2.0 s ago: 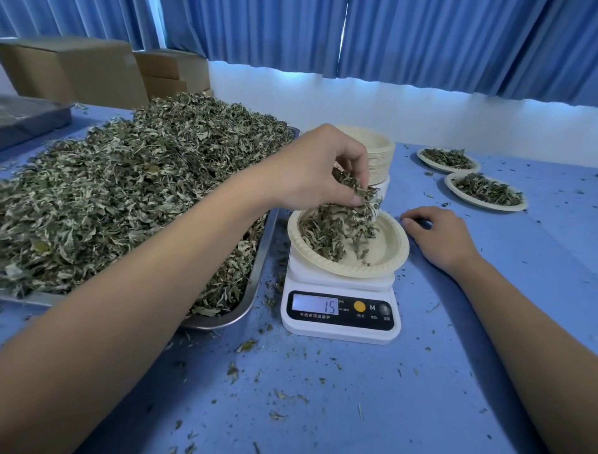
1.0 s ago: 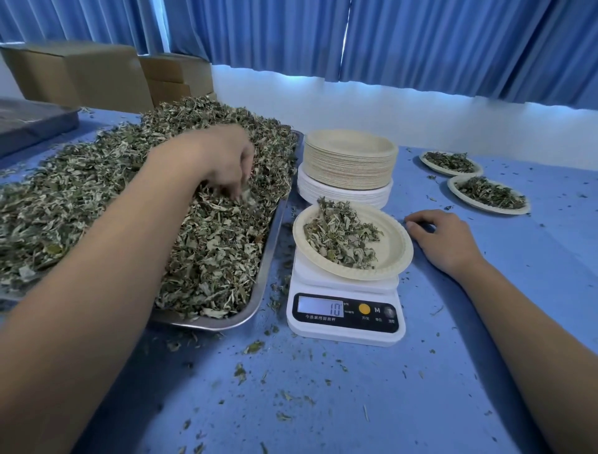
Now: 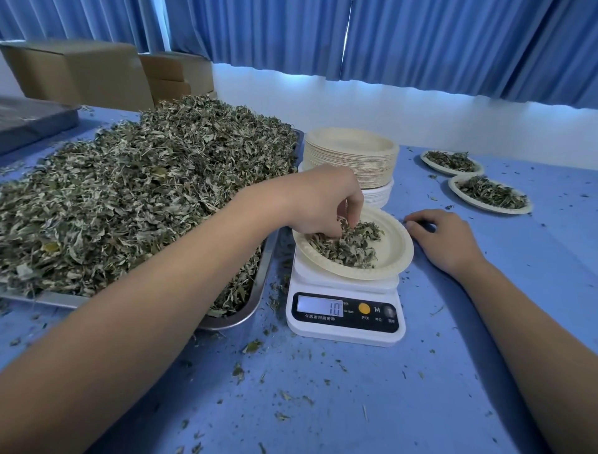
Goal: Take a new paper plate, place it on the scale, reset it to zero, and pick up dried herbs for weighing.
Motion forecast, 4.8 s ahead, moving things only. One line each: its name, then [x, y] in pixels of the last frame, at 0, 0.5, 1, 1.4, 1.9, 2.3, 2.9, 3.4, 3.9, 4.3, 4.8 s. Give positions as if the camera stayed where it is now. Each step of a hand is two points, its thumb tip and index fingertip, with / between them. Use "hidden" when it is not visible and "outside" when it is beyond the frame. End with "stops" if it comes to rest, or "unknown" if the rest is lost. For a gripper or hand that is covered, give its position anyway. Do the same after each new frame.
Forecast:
left hand: [339, 228]/[352, 222] [343, 184]/[349, 171] [274, 159]/[283, 149] [254, 190]/[262, 180] [350, 207]/[368, 187] [326, 206]/[362, 191] [334, 222]/[357, 221] [325, 194]/[338, 188] [239, 197]/[255, 198] [250, 228]/[253, 207] [244, 184]/[248, 178]

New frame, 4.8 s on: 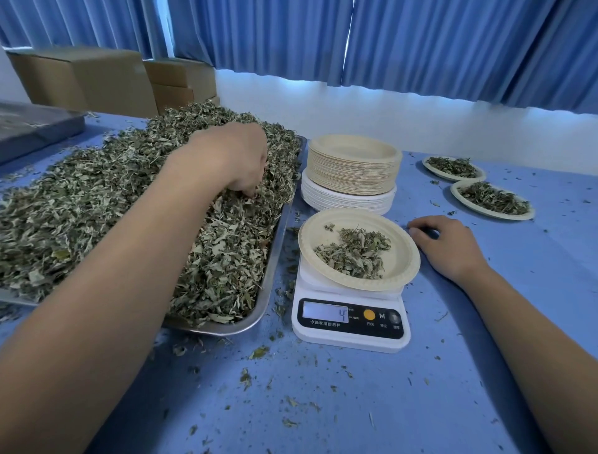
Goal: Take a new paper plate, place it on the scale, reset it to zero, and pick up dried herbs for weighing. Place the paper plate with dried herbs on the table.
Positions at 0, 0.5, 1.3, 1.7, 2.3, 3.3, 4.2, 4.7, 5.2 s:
beige paper plate: [359, 249] [359, 249] [359, 249] [359, 249] [359, 249] [448, 244] [539, 251] stops
left hand: [249, 191]/[253, 185] [354, 209]/[352, 196] [248, 224]/[252, 214] [291, 187]/[291, 181] [247, 208]/[239, 195] [446, 223]/[409, 228] [485, 215]/[474, 214] [348, 163]/[349, 162] [344, 154]/[346, 156]
right hand: [415, 228]/[408, 225] [415, 229]/[408, 225] [414, 228]/[407, 225] [414, 228]/[407, 226] [415, 228]/[408, 225] [466, 222]/[463, 231] [502, 186]/[490, 180] [361, 154]/[355, 160] [361, 153]/[362, 164]

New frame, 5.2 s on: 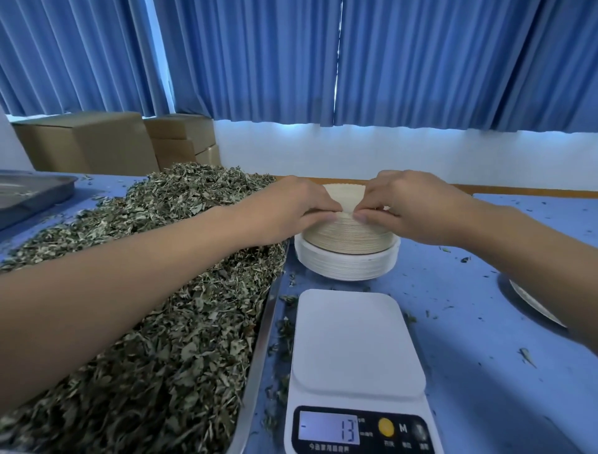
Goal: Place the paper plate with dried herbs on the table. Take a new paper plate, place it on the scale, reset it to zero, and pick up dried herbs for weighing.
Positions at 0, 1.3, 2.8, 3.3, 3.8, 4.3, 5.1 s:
beige paper plate: [347, 198] [354, 323] stops
left hand: [337, 214]/[340, 213] [271, 276]/[274, 268] [351, 288]/[345, 264] [301, 261]/[288, 257] [245, 316]/[237, 301] [251, 271]/[253, 249] [357, 332]/[357, 294]
right hand: [355, 212]/[359, 221] [437, 266]/[423, 276] [422, 290]/[412, 299] stops

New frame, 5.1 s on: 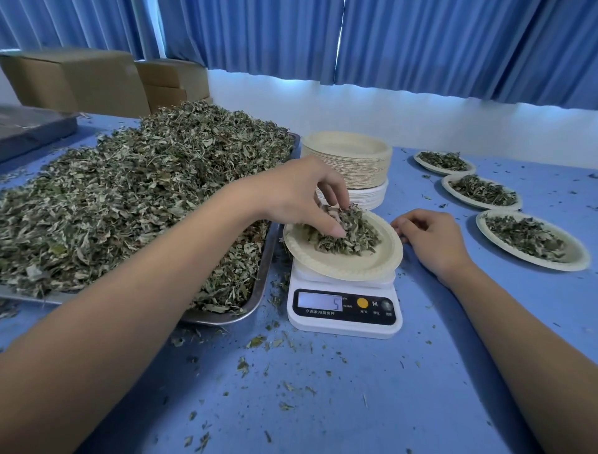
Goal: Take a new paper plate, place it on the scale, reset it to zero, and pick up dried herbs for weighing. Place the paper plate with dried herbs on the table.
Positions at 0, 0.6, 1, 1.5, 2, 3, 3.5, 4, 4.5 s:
beige paper plate: [343, 243] [343, 243] [343, 243] [363, 245] [457, 202] [398, 157] [390, 149] stops
left hand: [346, 235]/[348, 210] [252, 235]/[246, 224] [290, 194]/[286, 192] [336, 219]/[327, 210] [400, 194]/[406, 189] [391, 178]/[402, 175] unknown
right hand: [402, 221]/[393, 227] [402, 221]/[392, 227] [399, 215]/[390, 226] [393, 213]/[393, 227] [508, 216]/[515, 209] [407, 179]/[407, 179] unknown

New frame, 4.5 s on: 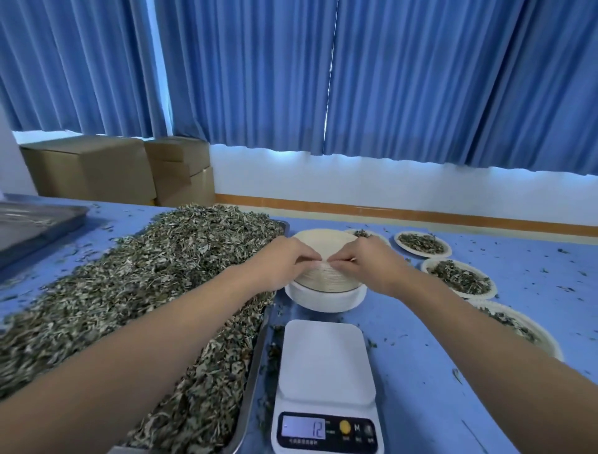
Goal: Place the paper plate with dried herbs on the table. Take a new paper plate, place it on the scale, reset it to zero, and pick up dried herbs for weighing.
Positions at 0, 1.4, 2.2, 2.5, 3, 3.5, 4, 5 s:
beige paper plate: [325, 243] [324, 245] [333, 247] [332, 257] [326, 343] [328, 349] stops
left hand: [316, 262]/[323, 262] [319, 264]/[321, 268] [321, 248]/[321, 247] [328, 275]/[328, 269] [246, 294]/[246, 291] [242, 339]/[250, 305] [240, 308]/[245, 293] [329, 336]/[332, 314]
right hand: [337, 263]/[341, 268] [327, 263]/[341, 272] [372, 217]/[382, 224] [376, 262]/[372, 261] [370, 321]/[369, 335] [388, 324]/[399, 348] [389, 326]/[394, 350] [386, 329]/[389, 348]

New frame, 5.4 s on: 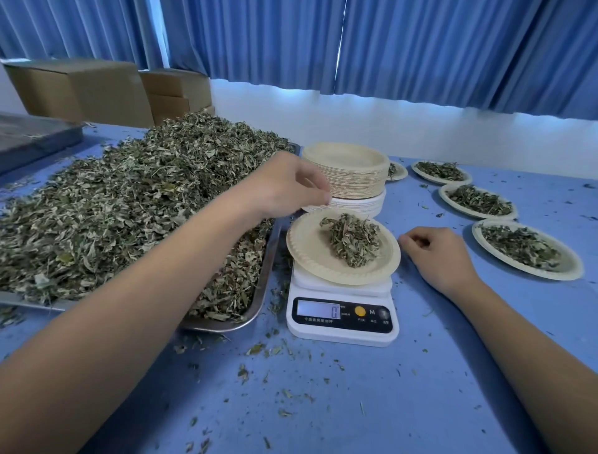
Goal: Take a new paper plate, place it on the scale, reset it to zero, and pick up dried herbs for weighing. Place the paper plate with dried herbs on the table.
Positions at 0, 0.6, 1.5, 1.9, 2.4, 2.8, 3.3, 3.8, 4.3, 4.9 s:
beige paper plate: [343, 246] [343, 246] [343, 246] [343, 246] [343, 246] [343, 246] [361, 249] [432, 215] [437, 223] [418, 197]
left hand: [329, 200]/[330, 194] [245, 244]/[246, 232] [344, 194]/[331, 201] [265, 239]/[259, 224] [257, 238]/[256, 228] [305, 211]/[296, 218] [327, 223]/[306, 230] [408, 225]/[403, 225] [430, 232]/[435, 235] [406, 216]/[410, 213]
right hand: [402, 238]/[402, 253] [403, 237]/[403, 255] [403, 237]/[401, 251] [402, 237]/[401, 252] [402, 237]/[400, 251] [402, 217]/[393, 236] [402, 241]/[395, 238] [466, 212]/[460, 223] [459, 240]/[461, 239] [431, 216]/[431, 210]

